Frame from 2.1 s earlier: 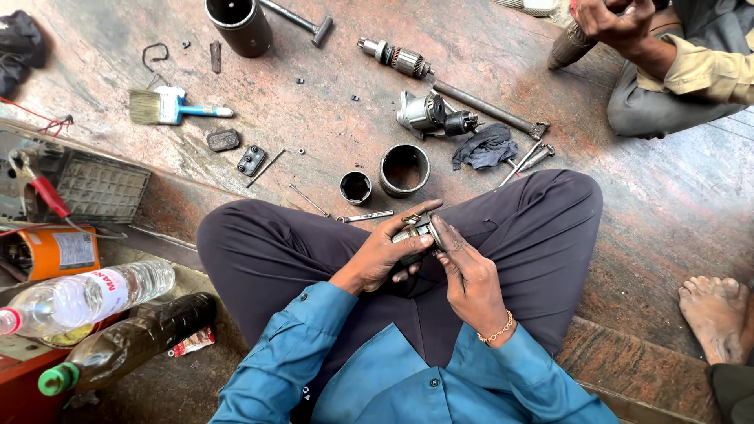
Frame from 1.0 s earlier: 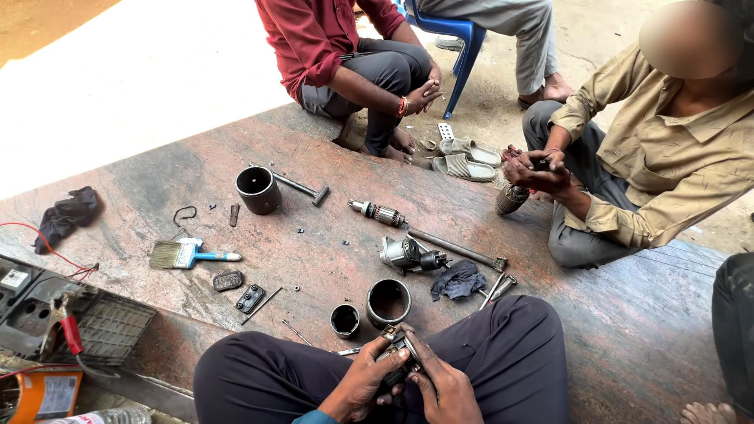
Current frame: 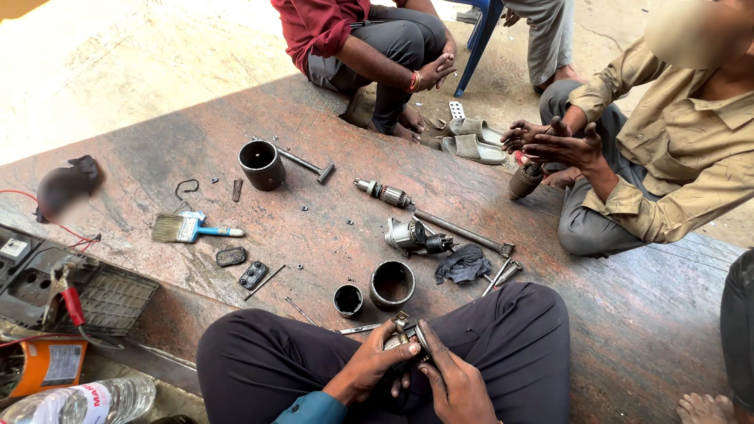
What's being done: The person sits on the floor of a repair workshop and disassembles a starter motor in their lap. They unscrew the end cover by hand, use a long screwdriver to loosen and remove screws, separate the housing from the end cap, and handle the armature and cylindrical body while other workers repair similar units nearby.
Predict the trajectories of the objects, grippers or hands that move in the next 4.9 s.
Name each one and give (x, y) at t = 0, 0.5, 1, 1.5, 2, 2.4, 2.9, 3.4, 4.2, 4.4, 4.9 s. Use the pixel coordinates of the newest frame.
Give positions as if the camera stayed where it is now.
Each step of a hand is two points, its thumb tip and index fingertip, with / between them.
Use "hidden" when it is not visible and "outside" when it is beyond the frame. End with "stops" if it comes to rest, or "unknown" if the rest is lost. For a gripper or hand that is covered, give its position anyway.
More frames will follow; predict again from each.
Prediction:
starter motor assembly with round silver end cover: (406, 338) (407, 349) (394, 378) (376, 330) (370, 378) (367, 394) (377, 389) (376, 386) (388, 380) (390, 378) (391, 374)
left hand: (415, 343)/(417, 336) (416, 358)/(417, 341) (373, 399)/(410, 343) (357, 347)/(386, 307) (332, 392)/(394, 352) (326, 406)/(395, 373) (345, 403)/(400, 366) (348, 403)/(398, 362) (367, 391)/(406, 354) (370, 387)/(407, 351) (377, 385)/(410, 348)
right hand: (423, 365)/(423, 321) (427, 379)/(421, 329) (474, 358)/(453, 336) (411, 281)/(403, 270) (413, 283)/(415, 276) (444, 311)/(443, 301) (393, 418)/(401, 393) (399, 413)/(410, 391) (413, 403)/(414, 387) (412, 396)/(417, 382) (417, 393)/(421, 379)

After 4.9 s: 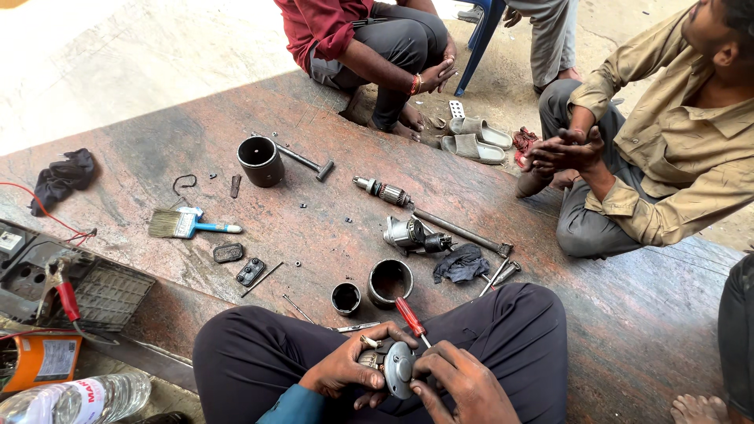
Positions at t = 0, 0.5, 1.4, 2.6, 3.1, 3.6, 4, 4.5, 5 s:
starter motor assembly with round silver end cover: (392, 369) (396, 367) (399, 364) (373, 318) (447, 337) (514, 384) (517, 405) stops
long red-handled screwdriver: (425, 342) (425, 342) (425, 342) (449, 355) (627, 349) outside (724, 413) (695, 404) (689, 401)
left hand: (378, 379)/(410, 344) (387, 378)/(413, 344) (391, 374)/(415, 339) (369, 334)/(380, 289) (458, 365)/(449, 318) outside/(512, 347) outside/(529, 377) outside/(533, 385) outside/(533, 385)
right hand: (417, 389)/(421, 375) (425, 386)/(423, 369) (425, 383)/(424, 365) (431, 347)/(431, 326) (633, 357)/(629, 345) outside outside/(750, 409) (714, 417)/(722, 408) (675, 404)/(701, 389)

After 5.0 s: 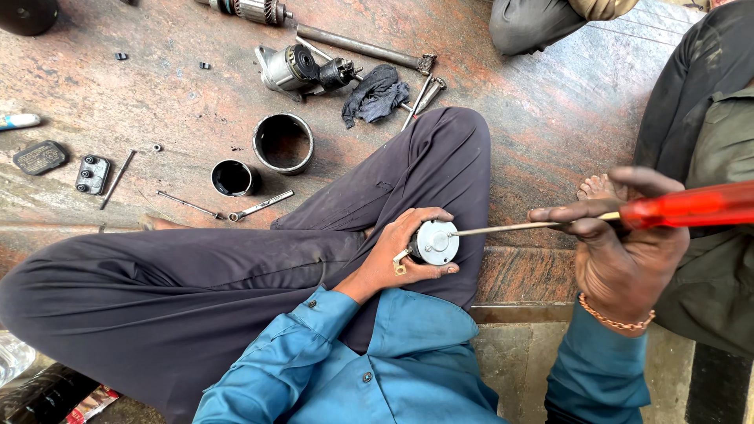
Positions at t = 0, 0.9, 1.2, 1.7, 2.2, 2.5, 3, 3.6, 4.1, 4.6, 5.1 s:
long red-handled screwdriver: (607, 218) (609, 218) (607, 218) (595, 229) (598, 236) (607, 217) (606, 220) (606, 220) (602, 218) (594, 208) (602, 206)
right hand: (587, 212)/(617, 188) (559, 224)/(556, 201) (562, 220)/(560, 201) (534, 224)/(547, 217) (525, 223)/(549, 224) (549, 214)/(550, 207) (551, 213)/(551, 213) (549, 216)/(548, 215) (544, 220)/(540, 211) (518, 219)/(532, 216) (534, 213)/(541, 213)

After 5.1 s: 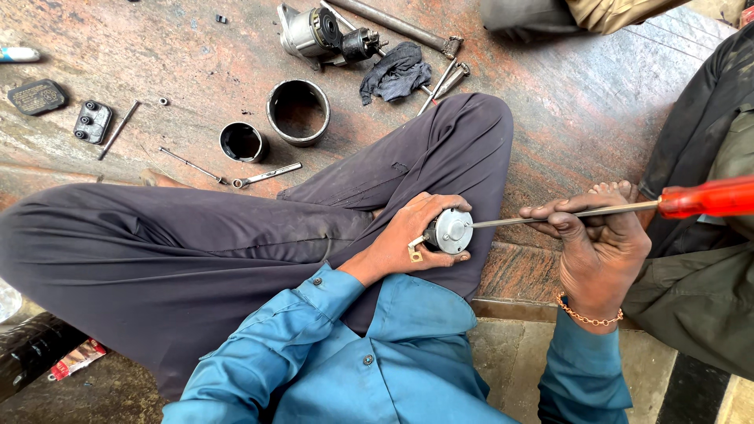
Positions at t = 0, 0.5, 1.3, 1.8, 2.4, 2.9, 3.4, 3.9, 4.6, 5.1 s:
starter motor assembly with round silver end cover: (450, 231) (450, 230) (450, 230) (447, 225) (443, 225) (354, 223) (358, 199) (349, 172) stops
long red-handled screwdriver: (630, 207) (630, 210) (632, 219) (623, 216) (623, 230) (487, 234) (478, 239) (452, 240) stops
left hand: (463, 264)/(466, 208) (464, 263)/(467, 207) (464, 264)/(466, 206) (463, 258)/(464, 204) (456, 260)/(462, 204) (353, 259)/(376, 216) (371, 223)/(369, 205) (378, 174)/(354, 137) (366, 178)/(347, 143) (359, 177)/(354, 154)
right hand: (556, 208)/(563, 209) (559, 209)/(565, 211) (549, 220)/(561, 213) (549, 208)/(561, 208) (538, 243)/(571, 185) (508, 245)/(541, 220) (551, 246)/(550, 238) (488, 290)/(484, 261) (483, 278)/(482, 254) (477, 270)/(480, 247)

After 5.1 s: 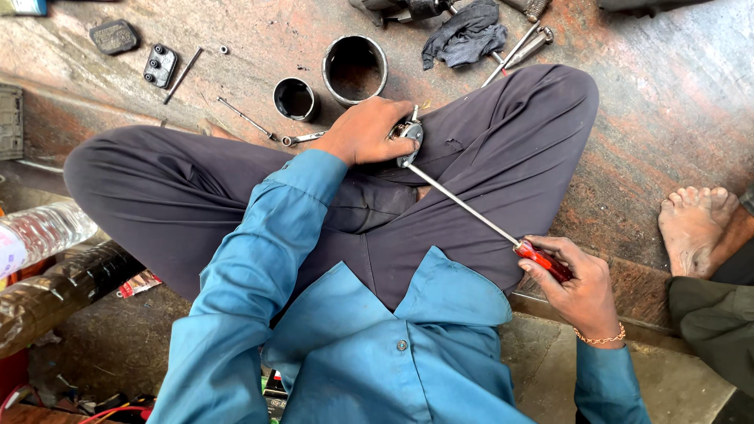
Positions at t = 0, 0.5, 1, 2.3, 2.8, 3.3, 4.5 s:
long red-handled screwdriver: (495, 227) (496, 219) (505, 213) (500, 214) (498, 215) (494, 222) (491, 212)
left hand: (411, 147)/(408, 122) (412, 149)/(407, 124) (410, 152)/(408, 122) (410, 152)/(409, 114) (410, 151)/(406, 118) (409, 151)/(409, 116) (414, 170)/(406, 128)
right hand: (523, 262)/(532, 239) (523, 260)/(536, 232) (551, 228)/(537, 239) (538, 247)/(538, 226) (542, 241)/(527, 245) (532, 240)/(513, 259) (535, 245)/(516, 255)

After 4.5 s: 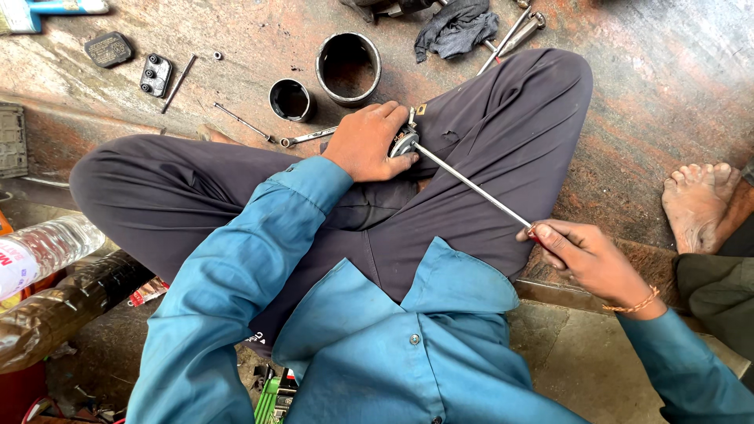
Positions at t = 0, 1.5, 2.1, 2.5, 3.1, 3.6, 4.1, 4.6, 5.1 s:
long red-handled screwdriver: (492, 200) (483, 202) (482, 206) (482, 208) (486, 207) (486, 207) (490, 209) (491, 214) (489, 217)
right hand: (539, 230)/(520, 241) (523, 249)/(518, 258) (522, 248)/(518, 260) (522, 250)/(518, 259) (527, 250)/(524, 252) (523, 246)/(524, 253) (526, 250)/(537, 235) (524, 260)/(539, 246) (520, 261)/(534, 256)

